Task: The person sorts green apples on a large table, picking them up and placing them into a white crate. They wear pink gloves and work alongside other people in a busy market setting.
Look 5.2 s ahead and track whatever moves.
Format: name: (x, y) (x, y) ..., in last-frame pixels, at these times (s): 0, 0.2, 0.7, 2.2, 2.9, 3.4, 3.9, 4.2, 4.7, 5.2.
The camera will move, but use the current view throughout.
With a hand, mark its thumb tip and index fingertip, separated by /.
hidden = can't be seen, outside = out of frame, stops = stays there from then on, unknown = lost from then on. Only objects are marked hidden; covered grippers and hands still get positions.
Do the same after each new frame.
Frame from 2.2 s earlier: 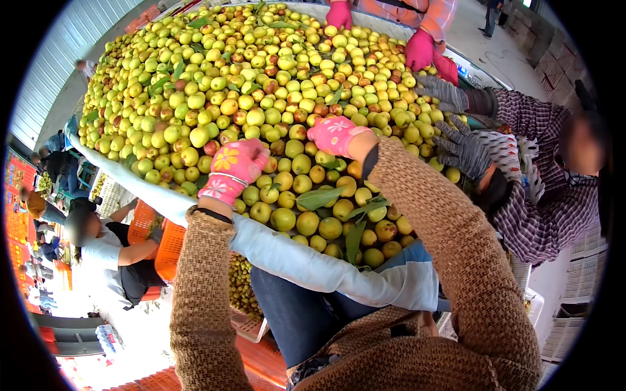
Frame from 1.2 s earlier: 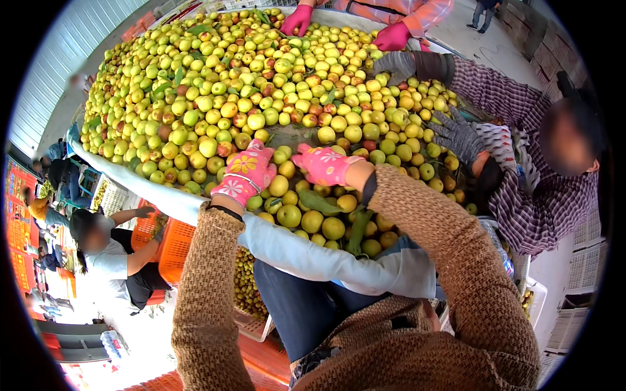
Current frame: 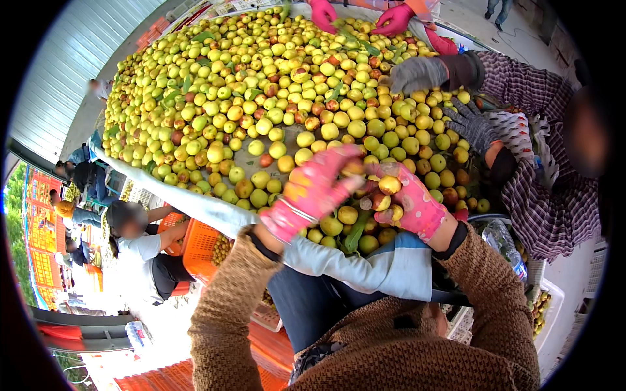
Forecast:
handful of yellow-red fruits: (383, 195) (388, 199) (379, 194) (373, 199) (462, 236) hidden hidden hidden hidden hidden
left hand: (358, 181)/(355, 150) (372, 193)/(379, 161) (239, 144)/(230, 132) (276, 133)/(270, 124) (463, 226)/(461, 183) (504, 325)/(513, 303) (302, 228)/(314, 209) (226, 175)/(226, 164) (232, 171)/(231, 168) (228, 172)/(228, 169)
right hand: (385, 163)/(372, 178) (389, 165)/(366, 173) (385, 162)/(357, 169) (374, 168)/(351, 178) (470, 212)/(445, 204) (549, 315)/(552, 309) (351, 198)/(341, 189) (286, 173)/(283, 168) (301, 183)/(294, 177) (258, 138)/(255, 134)

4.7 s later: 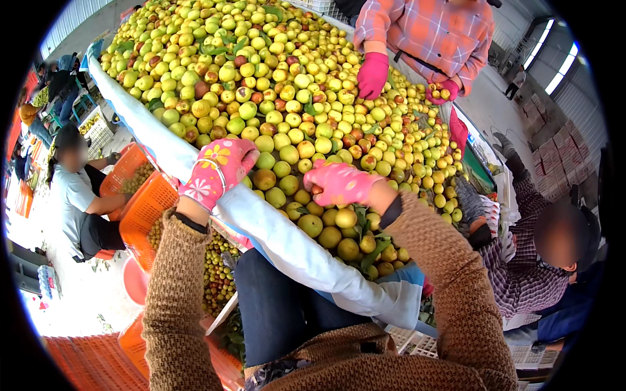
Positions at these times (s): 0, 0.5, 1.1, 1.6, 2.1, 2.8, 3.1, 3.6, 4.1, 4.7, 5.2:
handful of yellow-orange fruits: hidden hidden hidden hidden hidden hidden hidden hidden (291, 139) (397, 235) (392, 233)
left hand: (255, 156)/(251, 151) (252, 155)/(250, 152) (255, 154)/(254, 150) (253, 154)/(251, 150) (251, 154)/(249, 149) (252, 157)/(251, 151) (255, 158)/(254, 152) (255, 158)/(254, 152) (244, 138)/(245, 130) (251, 112)/(248, 98) (273, 139)/(274, 130)
right hand: (317, 198)/(310, 189) (280, 134)/(275, 128) (315, 138)/(310, 140) (303, 133)/(311, 130) (318, 174)/(329, 174) (238, 99)/(240, 91) (227, 112)/(230, 91) (222, 127)/(217, 110) (287, 147)/(279, 131) (421, 216)/(391, 214) (411, 217)/(381, 217)

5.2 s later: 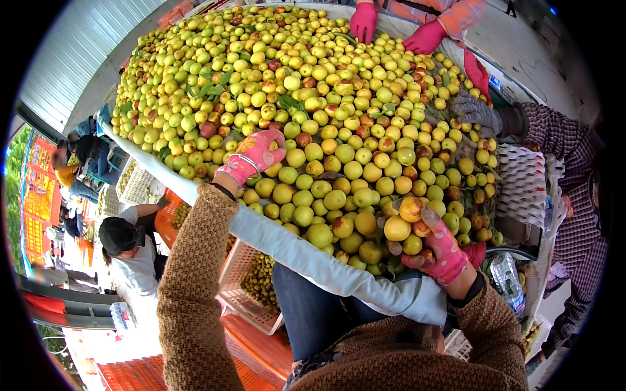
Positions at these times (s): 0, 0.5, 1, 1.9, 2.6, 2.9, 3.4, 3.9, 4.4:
handful of yellow-orange fruits: (408, 227) (405, 231) (404, 230) (402, 232) (403, 230) (403, 231) (563, 311) hidden hidden
small bunch of yellow and red fruits: hidden hidden hidden (263, 130) (284, 135) (278, 132) (552, 320) hidden hidden
left hand: (278, 150)/(277, 141) (273, 128)/(269, 106) (276, 134)/(278, 120) (264, 129)/(265, 120) (294, 137)/(287, 125) (271, 112)/(295, 114) (565, 306)/(564, 318) (473, 329)/(480, 316) (294, 323)/(312, 307)
right hand: (426, 205)/(396, 209) (425, 207)/(393, 216) (423, 208)/(390, 217) (419, 212)/(386, 215) (421, 211)/(387, 217) (421, 206)/(391, 216) (572, 316)/(570, 291) (545, 328)/(548, 311) (318, 143)/(315, 135)

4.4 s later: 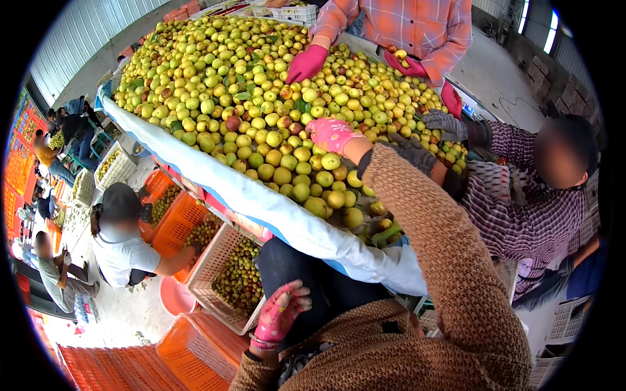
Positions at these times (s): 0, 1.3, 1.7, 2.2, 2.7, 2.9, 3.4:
dark red fruit: (233, 123) (269, 141) (282, 145) (301, 150) (324, 157) (366, 187) (377, 199)
small yellow fruit with red patch: hidden hidden hidden (231, 147) (349, 171) (389, 203) (394, 217)
left hand: (283, 296)/(298, 283) (283, 286)/(306, 280) (283, 285)/(306, 279) (282, 285)/(305, 278) (258, 262)/(273, 247) (211, 144)/(213, 130) (205, 163)/(201, 136)
right hand: (313, 139)/(311, 134) (273, 155)/(274, 148) (202, 130)/(200, 118) (232, 153)/(226, 145) (328, 141)/(319, 146) (388, 166)/(372, 176) (392, 180)/(381, 204)

